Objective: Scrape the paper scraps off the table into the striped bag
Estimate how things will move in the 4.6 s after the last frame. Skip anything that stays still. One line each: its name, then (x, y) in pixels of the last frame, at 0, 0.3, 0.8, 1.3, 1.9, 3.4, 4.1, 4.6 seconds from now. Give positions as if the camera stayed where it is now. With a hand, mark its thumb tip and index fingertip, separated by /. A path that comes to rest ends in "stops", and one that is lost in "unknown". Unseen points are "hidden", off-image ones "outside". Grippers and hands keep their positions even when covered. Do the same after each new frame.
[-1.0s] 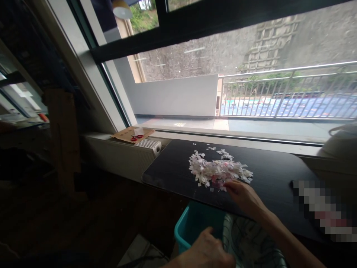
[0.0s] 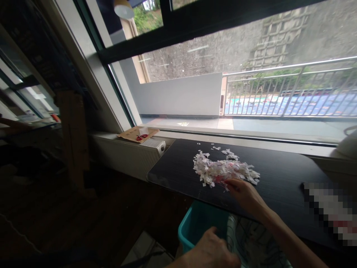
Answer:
clear pink ruler: (221, 181) (221, 181) (226, 188) (229, 186) (230, 186) (230, 191) (243, 195) (246, 194)
small white paper scrap: (218, 191) (218, 191) (218, 191) (218, 191) (218, 191) (218, 191) (232, 196) (234, 195)
left hand: outside/(225, 265) (226, 266)/(223, 263) (228, 267)/(223, 264) outside/(224, 264) (227, 267)/(225, 264) outside/(225, 262) outside/(228, 265) outside/(227, 267)
right hand: (228, 185)/(223, 185) (228, 187)/(223, 187) (233, 191)/(227, 192) (237, 191)/(232, 193) (238, 191)/(233, 192) (237, 193)/(231, 194) (252, 196)/(245, 197) (258, 197)/(251, 197)

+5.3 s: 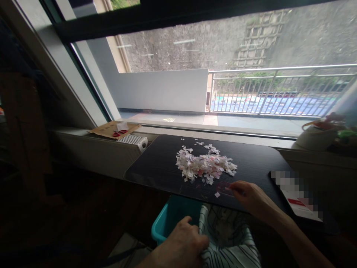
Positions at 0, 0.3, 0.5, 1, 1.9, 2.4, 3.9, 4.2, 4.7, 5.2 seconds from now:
teal plastic bin: (176, 219) (166, 216) (165, 216) (166, 216) (196, 224) (199, 223) (191, 222) stops
striped bag: (227, 234) (218, 233) (217, 234) (219, 235) (251, 242) (252, 242) (243, 242) stops
clear pink ruler: (225, 190) (227, 198) (226, 194) (225, 202) (225, 191) (215, 189) (214, 194) (207, 194) (209, 195) (211, 191)
small white paper scrap: (218, 194) (217, 202) (217, 201) hidden hidden hidden hidden hidden hidden hidden
left hand: (201, 264)/(200, 255) (193, 256)/(192, 251) (192, 255)/(192, 251) (192, 252)/(191, 250) outside/(220, 263) outside/(224, 264) outside/(219, 254) outside/(218, 255) (226, 267)/(219, 253) outside/(219, 257)
right hand: (235, 190)/(228, 192) (238, 199)/(231, 201) (237, 198)/(230, 202) (235, 201)/(229, 206) (234, 193)/(228, 193) (223, 192)/(218, 191) (225, 197)/(219, 198) (216, 194)/(210, 197) (217, 197)/(212, 200) (219, 195)/(214, 197)

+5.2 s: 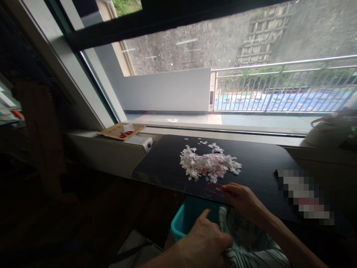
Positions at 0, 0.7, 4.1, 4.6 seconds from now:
teal plastic bin: (194, 219) (190, 223) (177, 218) (183, 218)
striped bag: (247, 239) (239, 240) (226, 228) (234, 233)
clear pink ruler: (215, 189) (223, 189) (230, 183) (237, 186)
left hand: outside/(223, 253) outside/(216, 259) (206, 262)/(194, 257) (215, 267)/(201, 258)
right hand: (223, 193)/(218, 195) (231, 192)/(228, 190) (237, 185)/(232, 187) (246, 189)/(241, 191)

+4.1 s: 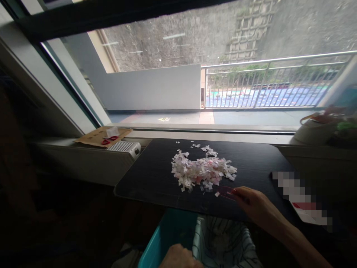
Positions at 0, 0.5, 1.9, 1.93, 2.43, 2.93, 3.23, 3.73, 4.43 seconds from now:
teal plastic bin: (170, 237) (177, 237) (203, 241) (204, 241) (196, 241) (173, 244) (176, 244) (166, 240) (161, 238)
striped bag: (224, 243) (233, 247) (266, 260) (267, 261) (259, 259) (233, 255) (237, 257) (223, 248) (218, 244)
clear pink ruler: (227, 193) (234, 195) (235, 208) (235, 208) (237, 204) (246, 212) (249, 216) (220, 193) (214, 196)
small white paper scrap: (217, 194) (222, 197) (234, 200) (234, 200) (234, 201) (235, 210) hidden hidden hidden
right hand: (234, 195)/(229, 197) (244, 199)/(238, 200) (246, 213)/(240, 214) (246, 214)/(240, 215) (249, 209)/(243, 211) (257, 214)/(248, 213) (262, 221)/(253, 221) (230, 195)/(223, 195) (224, 197)/(218, 197)

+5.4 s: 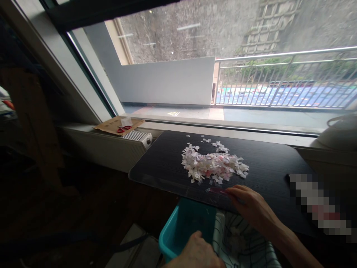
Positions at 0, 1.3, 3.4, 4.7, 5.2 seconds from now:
teal plastic bin: (187, 226) (177, 224) (182, 224) (178, 223) (176, 223)
striped bag: (243, 241) (230, 238) (236, 240) (231, 239) (229, 238)
clear pink ruler: (219, 192) (208, 187) (208, 189) (209, 198) (201, 191)
left hand: outside outside (212, 261)/(202, 264) (204, 263)/(197, 265) (202, 265)/(196, 264)
right hand: (231, 195)/(223, 195) (219, 190)/(213, 191) (217, 192)/(210, 194) (219, 198)/(214, 202) (210, 192)/(205, 195)

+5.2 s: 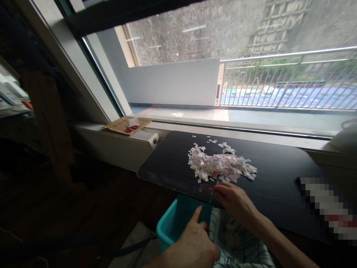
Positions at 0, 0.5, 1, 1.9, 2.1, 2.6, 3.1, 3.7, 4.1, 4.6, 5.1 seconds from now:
teal plastic bin: (183, 221) (177, 219) (166, 215) (185, 221) (201, 226) (203, 226) (201, 227) (200, 226) stops
striped bag: (237, 239) (230, 238) (219, 237) (243, 244) (263, 249) (264, 250) (262, 250) (262, 250) (261, 250) (259, 250) (258, 250)
clear pink ruler: (209, 191) (211, 197) (221, 199) (238, 188) (237, 188) (234, 188) (231, 193) (237, 187) (233, 193) (236, 190) (229, 204)
left hand: (210, 264)/(203, 263) (206, 266)/(199, 260) (193, 262)/(187, 259) (211, 267)/(207, 267) (232, 264)/outside (235, 263)/(223, 267) (233, 265)/(221, 267) (233, 266)/outside (231, 266)/(222, 267) stops
right hand: (217, 192)/(212, 195) (223, 198)/(216, 201) (233, 201)/(226, 202) (249, 192)/(241, 191) (249, 192)/(241, 191) (245, 193)/(237, 193) (244, 195)/(235, 195) (246, 193)/(238, 192) (245, 196)/(238, 197) (247, 196)/(239, 195) (242, 207)/(235, 210)

